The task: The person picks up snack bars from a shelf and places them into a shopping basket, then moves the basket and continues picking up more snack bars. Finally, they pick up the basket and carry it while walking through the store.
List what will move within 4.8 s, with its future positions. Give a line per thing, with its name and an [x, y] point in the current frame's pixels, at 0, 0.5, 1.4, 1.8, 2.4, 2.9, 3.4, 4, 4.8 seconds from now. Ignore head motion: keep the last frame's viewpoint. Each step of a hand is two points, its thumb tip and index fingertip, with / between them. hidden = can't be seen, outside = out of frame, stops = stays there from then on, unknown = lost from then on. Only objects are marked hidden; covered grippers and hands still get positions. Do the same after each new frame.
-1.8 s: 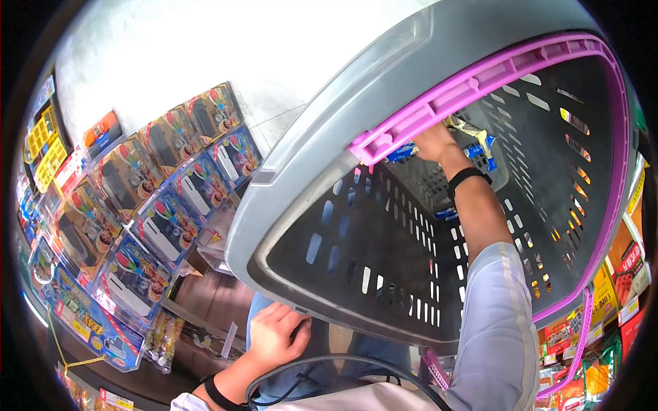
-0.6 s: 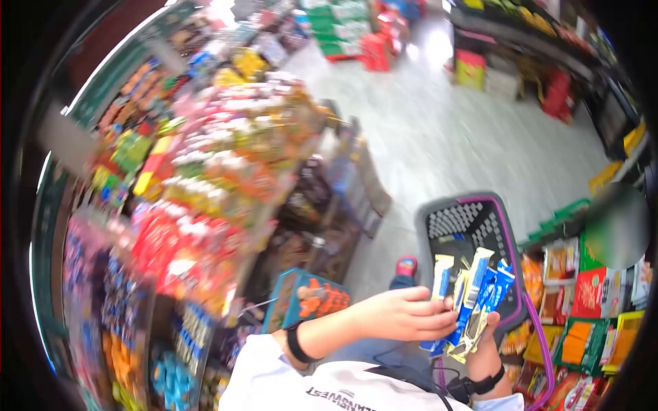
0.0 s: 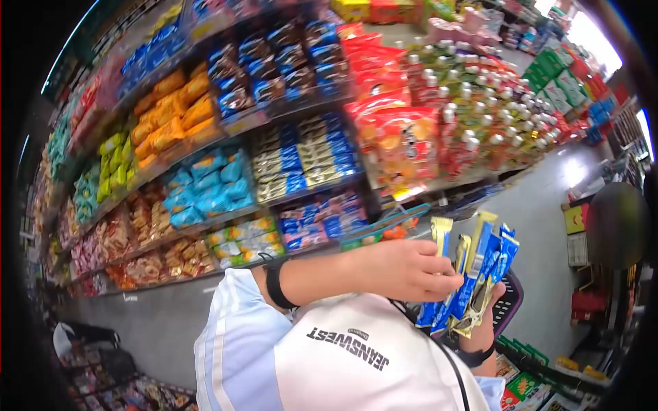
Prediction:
bunch of blue and cream snack bars: [479, 277] [413, 168] [479, 226] [471, 230] [393, 188] [377, 186] [386, 186] [412, 200] [437, 219]
blue and cream snack bar: [435, 269] [276, 146] [279, 173] [276, 178] [272, 166] [272, 166] hidden hidden hidden
blue and cream snack bar: hidden hidden hidden hidden [369, 189] [347, 180] [277, 162] hidden hidden
blue and cream snack bar: hidden hidden hidden hidden [387, 176] [369, 174] [379, 176] [406, 190] [432, 209]
left hand: [427, 289]/[438, 288] [280, 154]/[279, 150] [282, 175]/[288, 168] [278, 183]/[289, 172] [320, 192]/[326, 183] [347, 183]/[349, 167] [274, 149]/[278, 144] [268, 124]/[270, 122] [320, 108]/[324, 115]
right hand: [505, 285]/[464, 250] [441, 163]/[397, 153] [501, 229]/[477, 201] [493, 234]/[470, 203] [408, 179]/[378, 167] [386, 181]/[366, 170] [398, 181]/[379, 168] [424, 199]/[404, 186] [449, 219]/[431, 203]

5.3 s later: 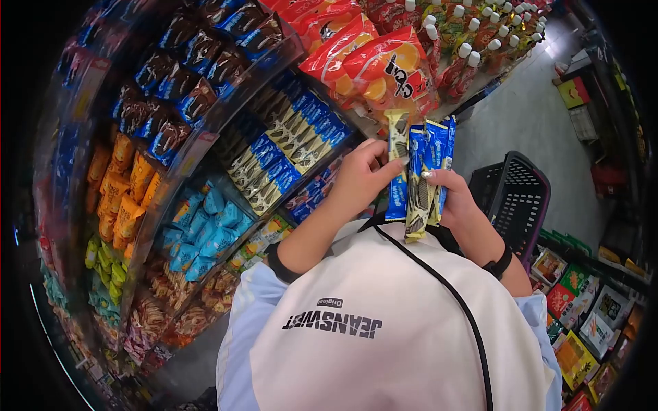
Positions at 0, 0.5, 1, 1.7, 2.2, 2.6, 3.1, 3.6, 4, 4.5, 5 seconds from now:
bunch of blue and cream snack bars: [429, 175] [431, 186] [451, 187] [421, 180] [425, 176] [431, 183] [442, 190] [436, 185] [436, 181] [445, 182] [458, 187]
blue and cream snack bar: hidden hidden hidden [405, 183] [365, 180] [239, 139] hidden hidden hidden hidden hidden
blue and cream snack bar: hidden hidden hidden hidden hidden hidden hidden [424, 184] [403, 178] [286, 122] hidden
left hand: [402, 164]/[389, 164] [225, 129]/[226, 129] [220, 125]/[227, 126] [401, 196]/[385, 166] [367, 196]/[367, 188] [235, 146]/[234, 134] [242, 142]/[242, 132] [303, 140]/[302, 134] [408, 181]/[409, 172] [285, 140]/[276, 127] [278, 81]/[270, 73]
right hand: [430, 172]/[406, 159] [436, 182]/[411, 166] [460, 182]/[436, 165] [424, 179]/[397, 160] [428, 174]/[410, 156] [435, 179]/[418, 160] [449, 187]/[435, 165] [441, 183]/[421, 163] [436, 185]/[409, 156] [450, 179]/[430, 154] [462, 186]/[446, 162]

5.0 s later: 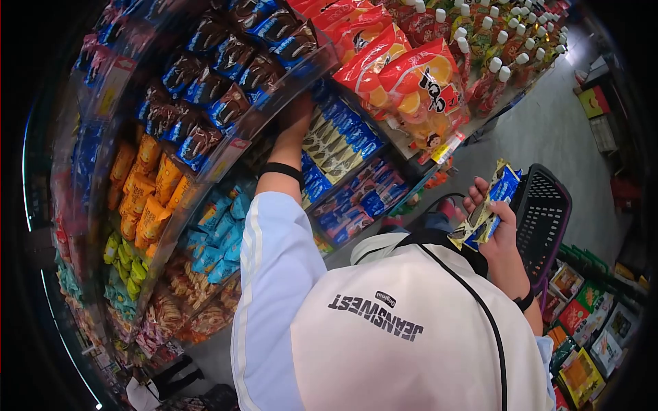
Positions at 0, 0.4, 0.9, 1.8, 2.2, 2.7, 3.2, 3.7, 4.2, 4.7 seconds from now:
bunch of blue and cream snack bars: [487, 206] [486, 201] [451, 193] [472, 203] [472, 202] [455, 201] [452, 219] [461, 207] [478, 206] [470, 204]
blue and cream snack bar: hidden hidden [430, 193] [268, 138] hidden hidden hidden hidden hidden hidden
blue and cream snack bar: hidden hidden hidden [462, 197] [462, 198] [448, 198] [437, 224] [407, 195] [310, 105] hidden
left hand: [308, 89]/[300, 80] [314, 104]/[311, 95] [421, 211]/[417, 195] [269, 149]/[272, 138] [270, 150]/[268, 144] [389, 204]/[391, 188] [419, 217]/[439, 210] [377, 186]/[378, 178] [308, 115]/[311, 106] [379, 174]/[391, 163]
right hand: [492, 204]/[477, 180] [490, 197]/[475, 175] [441, 189]/[424, 172] [464, 202]/[451, 188] [462, 202]/[451, 188] [472, 181]/[434, 193] [452, 213]/[426, 210] [459, 202]/[424, 188] [475, 206]/[451, 189] [471, 191]/[454, 188]

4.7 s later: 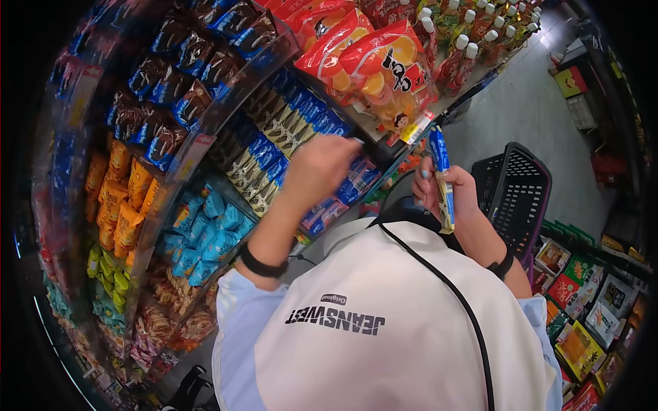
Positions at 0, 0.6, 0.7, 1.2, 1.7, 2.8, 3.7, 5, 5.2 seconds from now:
bunch of blue and cream snack bars: [442, 180] [391, 170] [350, 160] hidden hidden hidden hidden hidden hidden
bunch of blue and cream snack bars: hidden hidden hidden hidden hidden hidden [465, 227] [500, 219] [490, 216]
left hand: [345, 156]/[356, 145] [388, 201]/[378, 181] [347, 188]/[335, 169] [245, 162]/[236, 145] [243, 163]/[243, 156] [504, 237]/[504, 237] [499, 170]/[500, 172] [500, 164]/[502, 167] [500, 164]/[502, 167]
right hand: [442, 167]/[424, 165] [392, 180]/[364, 155] [379, 175]/[364, 151] [412, 158]/[399, 151] [409, 161]/[398, 155] [520, 273]/[521, 268] [468, 220]/[467, 234] [497, 215]/[499, 220] [487, 217]/[492, 219]

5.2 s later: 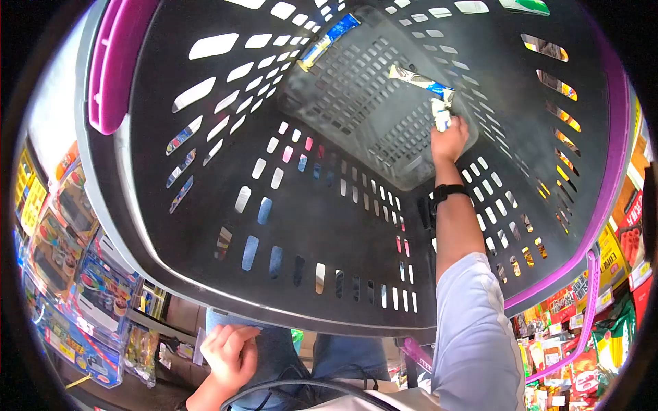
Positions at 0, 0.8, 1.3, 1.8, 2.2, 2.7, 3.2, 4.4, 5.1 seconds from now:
bunch of blue and cream snack bars: [442, 115] [379, 69] [369, 68] [359, 66] [394, 117] hidden outside outside outside
left hand: [246, 339]/[254, 332] [236, 337]/[240, 329] [223, 332]/[225, 324] [230, 333]/[235, 328] [262, 347]/[267, 343] unknown
right hand: [440, 125]/[453, 116] [381, 70]/[368, 53] [341, 55]/[332, 45] [359, 64]/[350, 53] [385, 123]/[400, 97] unknown

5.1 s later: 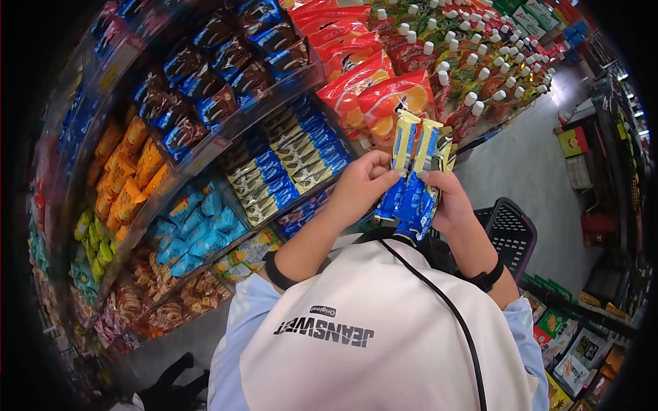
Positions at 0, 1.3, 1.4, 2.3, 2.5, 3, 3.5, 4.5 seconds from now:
bunch of blue and cream snack bars: [427, 180] [477, 230] [477, 229] [410, 195] [398, 197] [426, 195] [439, 197] [456, 205]
blue and cream snack bar: [398, 166] [296, 126] hidden hidden hidden hidden hidden hidden
blue and cream snack bar: [419, 173] [474, 227] [474, 226] [394, 182] [364, 175] [253, 170] [256, 180] [259, 170]
left hand: [403, 177]/[399, 167] [297, 139]/[305, 133] [298, 150]/[302, 145] [398, 196]/[386, 171] [368, 188]/[359, 167] [240, 170]/[247, 164] [245, 180]/[251, 172] [274, 171]/[269, 163]
right hand: [424, 175]/[411, 157] [481, 222]/[477, 212] [481, 220]/[476, 211] [400, 187]/[392, 172] [389, 185]/[384, 172] [423, 178]/[419, 167] [437, 183]/[436, 174] [455, 191]/[454, 183]

